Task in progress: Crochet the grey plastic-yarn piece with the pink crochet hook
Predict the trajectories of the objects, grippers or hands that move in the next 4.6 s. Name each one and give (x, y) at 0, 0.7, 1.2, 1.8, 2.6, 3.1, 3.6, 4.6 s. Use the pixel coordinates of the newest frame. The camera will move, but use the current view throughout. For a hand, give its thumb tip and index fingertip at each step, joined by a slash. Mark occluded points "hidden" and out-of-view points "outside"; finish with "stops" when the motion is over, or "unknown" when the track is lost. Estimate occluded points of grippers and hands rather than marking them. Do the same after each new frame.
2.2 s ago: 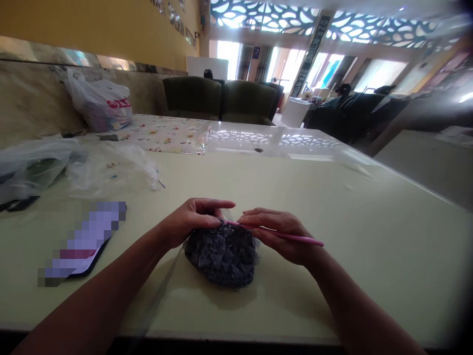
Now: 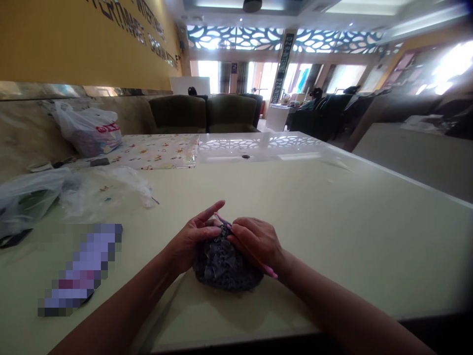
grey crocheted piece: (227, 262) (229, 262) (226, 260) (224, 266) (214, 261) (212, 266) (210, 269) (230, 285)
pink crochet hook: (248, 248) (250, 230) (250, 234) (239, 248) (259, 230) (261, 236) (261, 240) (248, 242)
left hand: (221, 229)/(224, 203) (219, 228)/(223, 211) (219, 223)/(213, 193) (230, 231)/(218, 200) (209, 228)/(219, 201) (209, 230)/(220, 202) (209, 231)/(218, 196) (228, 248)/(234, 212)
right hand: (231, 236)/(232, 239) (234, 228)/(233, 231) (232, 229)/(232, 231) (233, 227)/(233, 238) (240, 228)/(241, 235) (241, 232)/(239, 240) (239, 235)/(237, 244) (231, 238)/(228, 239)

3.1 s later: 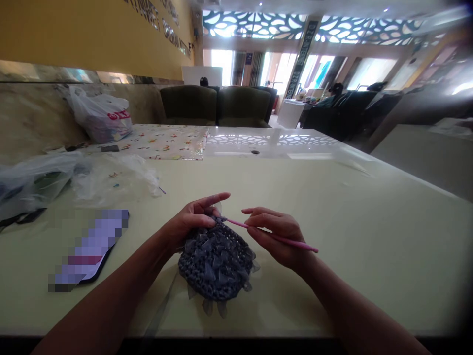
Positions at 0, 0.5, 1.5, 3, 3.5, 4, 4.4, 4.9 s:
grey crocheted piece: (217, 259) (214, 262) (234, 281) (227, 257) (219, 249) (237, 248) (231, 258) (231, 263)
pink crochet hook: (271, 235) (269, 238) (256, 239) (257, 248) (269, 226) (265, 218) (253, 233) (246, 243)
left hand: (215, 223)/(228, 195) (215, 224)/(226, 190) (234, 243)/(241, 207) (226, 222)/(231, 197) (215, 215)/(221, 192) (225, 216)/(229, 192) (230, 223)/(221, 187) (234, 226)/(223, 190)
right hand: (249, 228)/(246, 236) (247, 231)/(244, 240) (238, 234)/(234, 234) (239, 233)/(239, 237) (249, 222)/(244, 227) (250, 213)/(248, 219) (235, 230)/(232, 228) (236, 225)/(236, 233)

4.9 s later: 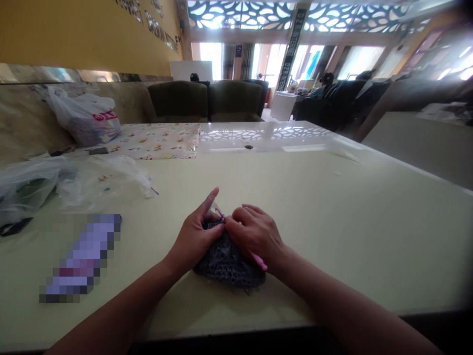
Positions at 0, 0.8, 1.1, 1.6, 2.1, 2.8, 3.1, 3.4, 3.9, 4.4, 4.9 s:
grey crocheted piece: (227, 260) (224, 265) (224, 269) (215, 260) (213, 259) (221, 257) (215, 253) (221, 250) (225, 260) (214, 246) (233, 245)
pink crochet hook: (242, 240) (247, 238) (244, 245) (264, 228) (264, 231) (264, 222) (265, 224) (263, 231) (251, 246) (261, 221) (262, 218)
left hand: (228, 224)/(216, 188) (228, 227)/(214, 186) (226, 229)/(225, 193) (208, 219)/(217, 187) (209, 218)/(215, 184) (217, 224)/(229, 203) (212, 221)/(222, 195) (217, 222)/(222, 189) (222, 223)/(224, 193) (210, 215)/(215, 188) (221, 215)/(223, 189)
right hand: (231, 222)/(231, 230) (231, 221)/(238, 234) (232, 225)/(233, 235) (242, 223)/(244, 233) (242, 225)/(241, 234) (244, 216)/(235, 221) (244, 221)/(235, 227) (239, 224)/(231, 229) (234, 229)/(234, 235) (241, 220)/(239, 226) (243, 208)/(247, 216)

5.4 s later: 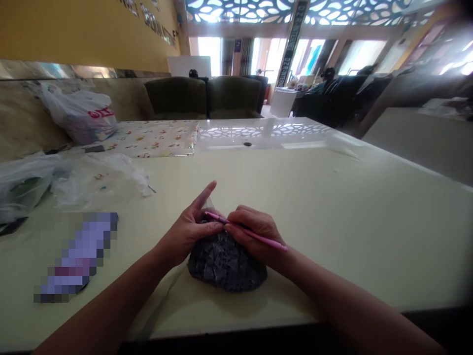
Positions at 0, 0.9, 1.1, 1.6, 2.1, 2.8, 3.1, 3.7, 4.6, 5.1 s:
grey crocheted piece: (225, 259) (223, 259) (220, 260) (215, 251) (231, 259) (213, 228) (214, 240) (218, 241) (225, 245) (217, 267)
pink crochet hook: (246, 232) (241, 240) (242, 244) (260, 230) (250, 227) (202, 199) (216, 208) (219, 211) (211, 221) (206, 235)
left hand: (224, 223)/(214, 184) (228, 222)/(213, 185) (225, 224)/(218, 189) (206, 216)/(214, 186) (227, 223)/(231, 221) (191, 191)/(190, 203) (208, 204)/(206, 211) (210, 202)/(208, 214) (205, 213)/(211, 220) (198, 228)/(202, 236)
right hand: (227, 229)/(229, 235) (230, 220)/(233, 234) (230, 226)/(227, 233) (240, 223)/(240, 232) (229, 226)/(232, 230) (233, 214)/(234, 214) (210, 242)/(213, 216) (212, 235)/(220, 210) (198, 324)/(199, 269) unknown

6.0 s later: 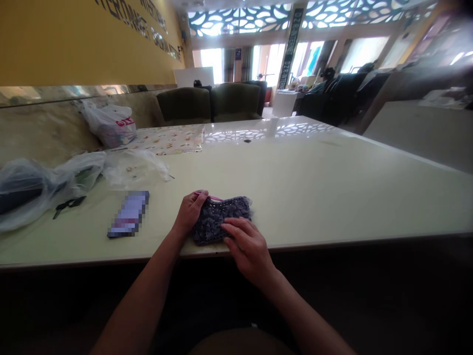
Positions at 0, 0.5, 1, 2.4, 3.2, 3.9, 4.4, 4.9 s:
grey crocheted piece: (221, 219) (223, 211) (216, 195) (214, 201) (222, 203) (222, 200) (218, 205) (218, 202)
pink crochet hook: (214, 198) (217, 192) (213, 174) (217, 176) (233, 184) (236, 181) (239, 181) (235, 195)
left hand: (209, 192)/(213, 201) (207, 189)/(206, 201) (206, 171)/(207, 181) (202, 171)/(206, 181) (215, 187)/(219, 182) (212, 186)/(217, 174) (210, 190)/(217, 175) (210, 185)/(211, 169)
right hand: (223, 240)/(217, 230) (231, 213)/(231, 203) (234, 186)/(234, 183) (213, 188)/(210, 181) (221, 180)/(213, 177) (224, 181)/(216, 177) (229, 186)/(218, 187) (222, 190)/(216, 190)

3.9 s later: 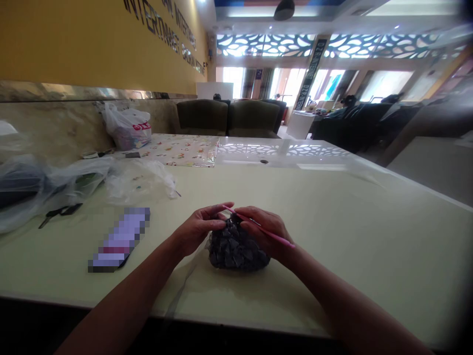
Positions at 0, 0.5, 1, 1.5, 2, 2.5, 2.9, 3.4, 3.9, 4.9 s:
grey crocheted piece: (236, 246) (230, 255) (230, 244) (232, 242) (227, 244) (232, 250) (238, 245) (232, 257) (232, 255) (225, 247)
pink crochet hook: (258, 226) (264, 227) (253, 238) (244, 238) (261, 225) (252, 221) (260, 220) (247, 238) (248, 239) (264, 228)
left hand: (226, 224)/(232, 205) (222, 228)/(233, 209) (223, 219)/(225, 197) (229, 218)/(223, 195) (217, 217)/(218, 190) (226, 221)/(229, 199) (221, 211)/(223, 190) (234, 226)/(222, 192) (232, 226)/(223, 193) (217, 219)/(222, 192)
right hand: (242, 222)/(232, 215) (249, 232)/(234, 228) (236, 229)/(228, 225) (234, 226)/(233, 227) (243, 224)/(239, 227) (238, 220)/(237, 224) (245, 214)/(245, 219) (233, 227)/(237, 234) (235, 227)/(234, 231) (245, 222)/(245, 229)

